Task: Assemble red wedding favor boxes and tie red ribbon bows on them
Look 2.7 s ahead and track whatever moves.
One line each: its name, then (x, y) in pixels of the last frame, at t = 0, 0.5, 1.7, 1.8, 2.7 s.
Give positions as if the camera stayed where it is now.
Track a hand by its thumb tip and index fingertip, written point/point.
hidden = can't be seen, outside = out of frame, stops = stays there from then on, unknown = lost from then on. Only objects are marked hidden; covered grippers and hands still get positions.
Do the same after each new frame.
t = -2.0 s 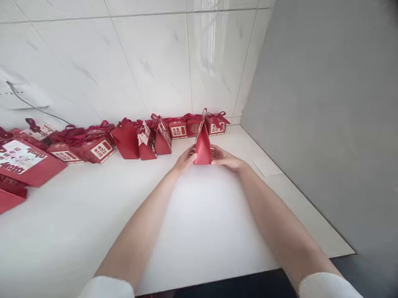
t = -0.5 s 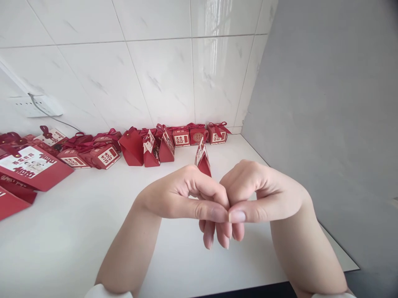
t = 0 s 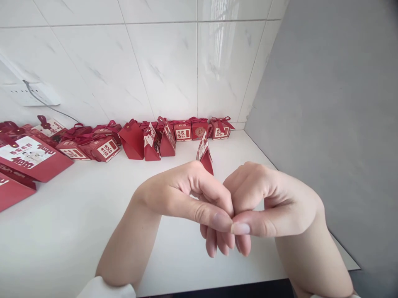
left hand: (232, 226)/(240, 250) (231, 240)/(244, 270) (232, 194)/(231, 215) (232, 189)/(232, 211) (196, 144)/(202, 141)
right hand: (238, 237)/(251, 270) (240, 258)/(245, 280) (230, 199)/(234, 234) (228, 195)/(233, 226) (226, 129)/(218, 142)

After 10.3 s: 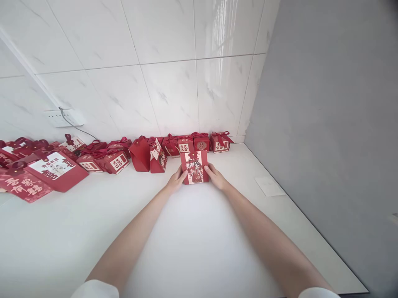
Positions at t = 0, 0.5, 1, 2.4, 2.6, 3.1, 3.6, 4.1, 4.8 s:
left hand: (187, 170)/(187, 163) (185, 167)/(188, 163) (185, 168)/(190, 165) (189, 173)/(190, 165) (189, 173)/(193, 169) (190, 175)/(193, 168) (189, 174)/(191, 166) (191, 178)/(192, 169) (193, 182)/(195, 173)
right hand: (203, 164)/(203, 161) (205, 165)/(200, 166) (204, 175)/(199, 166) (207, 168)/(208, 168) (208, 169)/(209, 171) (207, 174)/(202, 171) (207, 174)/(206, 172) (212, 163)/(210, 160) (201, 172)/(201, 156)

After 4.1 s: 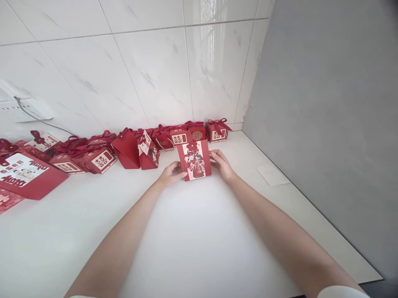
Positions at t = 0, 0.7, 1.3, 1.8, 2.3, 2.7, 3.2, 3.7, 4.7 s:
left hand: (187, 174)/(187, 163) (189, 177)/(191, 167) (183, 164)/(188, 160) (181, 162)/(182, 157) unknown
right hand: (209, 155)/(207, 152) (197, 166)/(197, 148) (204, 157)/(198, 155) (201, 162)/(198, 159) (198, 166)/(193, 158) (196, 172)/(195, 152) (198, 169)/(195, 153) stops

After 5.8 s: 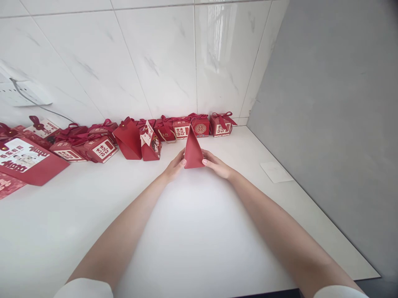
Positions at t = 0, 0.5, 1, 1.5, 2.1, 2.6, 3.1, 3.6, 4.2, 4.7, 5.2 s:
red triangular favor box with illustrated front: (193, 151) (189, 142) (189, 147) (193, 153) (194, 152) (194, 152) (194, 152) (194, 152) (201, 161) (202, 162) (197, 163)
left hand: (186, 159)/(192, 148) (173, 150)/(175, 140) (177, 152)/(180, 146) (187, 159)/(186, 149) (183, 154)/(186, 148) (184, 154)/(186, 148) (184, 155)/(187, 148) (186, 156)/(187, 148) (192, 166)/(195, 154) (192, 166)/(195, 154) (190, 163)/(196, 157)
right hand: (202, 160)/(196, 148) (201, 160)/(201, 145) (204, 156)/(205, 160) (205, 161)/(206, 156) (206, 155)/(204, 157) (205, 155)/(202, 155) (205, 156)/(204, 157) (208, 152)/(208, 155) (205, 145)/(194, 141) (220, 148)/(217, 146) (211, 155)/(217, 153)

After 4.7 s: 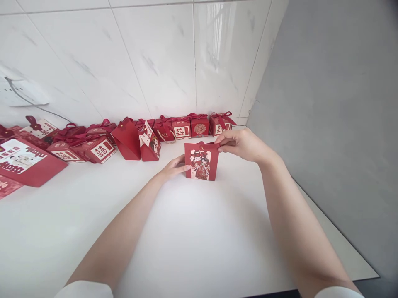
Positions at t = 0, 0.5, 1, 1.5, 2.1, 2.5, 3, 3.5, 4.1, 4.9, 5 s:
red triangular favor box with illustrated front: (201, 162) (196, 164) (198, 160) (198, 155) (199, 153) (200, 153) (202, 154) (201, 152) (200, 154) stops
left hand: (192, 166)/(195, 154) (190, 163)/(195, 157) (194, 168)/(193, 161) (191, 165)/(187, 164) (191, 167)/(185, 149) (192, 170)/(189, 155) (193, 171)/(191, 153) (190, 163)/(191, 155) (191, 167)/(190, 149) (191, 158)/(196, 156) (191, 158)/(195, 155)
right hand: (220, 149)/(217, 147) (210, 156)/(217, 153) (213, 152)/(217, 154) (214, 146)/(210, 146) (210, 156)/(214, 131) (210, 156)/(214, 134) (219, 138)/(216, 139) (213, 144)/(213, 139) (214, 151)/(211, 147) (210, 157)/(205, 162) (210, 157)/(205, 160)

